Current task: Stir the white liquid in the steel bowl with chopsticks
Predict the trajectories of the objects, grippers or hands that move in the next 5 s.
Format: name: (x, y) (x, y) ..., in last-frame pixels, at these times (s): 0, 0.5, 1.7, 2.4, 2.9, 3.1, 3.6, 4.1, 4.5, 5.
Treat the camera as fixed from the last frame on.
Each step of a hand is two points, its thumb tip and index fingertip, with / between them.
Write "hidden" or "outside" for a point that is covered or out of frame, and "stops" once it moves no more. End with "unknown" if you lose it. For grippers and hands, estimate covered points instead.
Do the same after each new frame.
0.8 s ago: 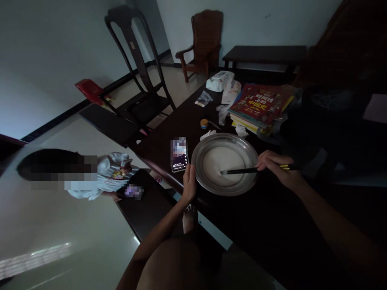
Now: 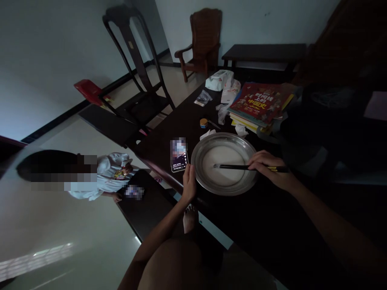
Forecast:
black chopsticks with gold bands: (252, 168) (262, 166) (252, 167) (253, 166) (263, 167) (255, 164) (260, 169) (255, 165) (260, 164) (255, 171)
right hand: (256, 163)/(252, 170) (263, 159)/(259, 169) (257, 165)/(254, 170) (257, 163)/(253, 169) (262, 159)/(257, 169) (259, 161)/(255, 167) (261, 161)/(256, 170) (258, 163)/(255, 169) (261, 160)/(256, 168) (258, 164)/(255, 172)

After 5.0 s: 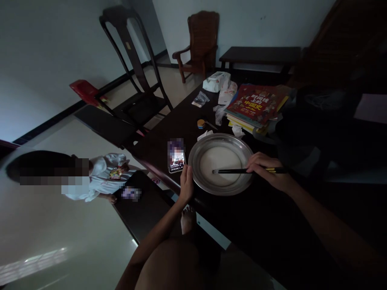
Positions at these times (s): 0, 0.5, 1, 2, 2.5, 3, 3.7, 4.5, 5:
black chopsticks with gold bands: (249, 171) (255, 165) (249, 171) (251, 171) (255, 164) (250, 170) (248, 170) (255, 164) (251, 170)

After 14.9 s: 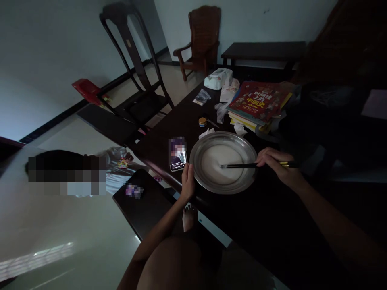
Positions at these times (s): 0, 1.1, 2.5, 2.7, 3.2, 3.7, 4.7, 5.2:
black chopsticks with gold bands: (259, 165) (251, 167) (249, 166) (257, 167) (250, 164) (259, 166) (257, 165) (248, 168)
right hand: (259, 157)/(255, 168) (254, 161)/(251, 169) (252, 163)/(249, 169) (258, 159)/(253, 169) (254, 162)/(251, 168) (258, 159)/(254, 168) (257, 158)/(253, 168) (252, 163)/(249, 170)

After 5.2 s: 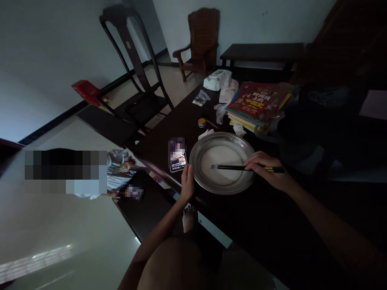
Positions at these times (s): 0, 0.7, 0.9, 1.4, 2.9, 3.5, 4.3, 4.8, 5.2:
black chopsticks with gold bands: (249, 168) (250, 168) (256, 168) (250, 164) (257, 167) (254, 163) (255, 168) (249, 165) (253, 163)

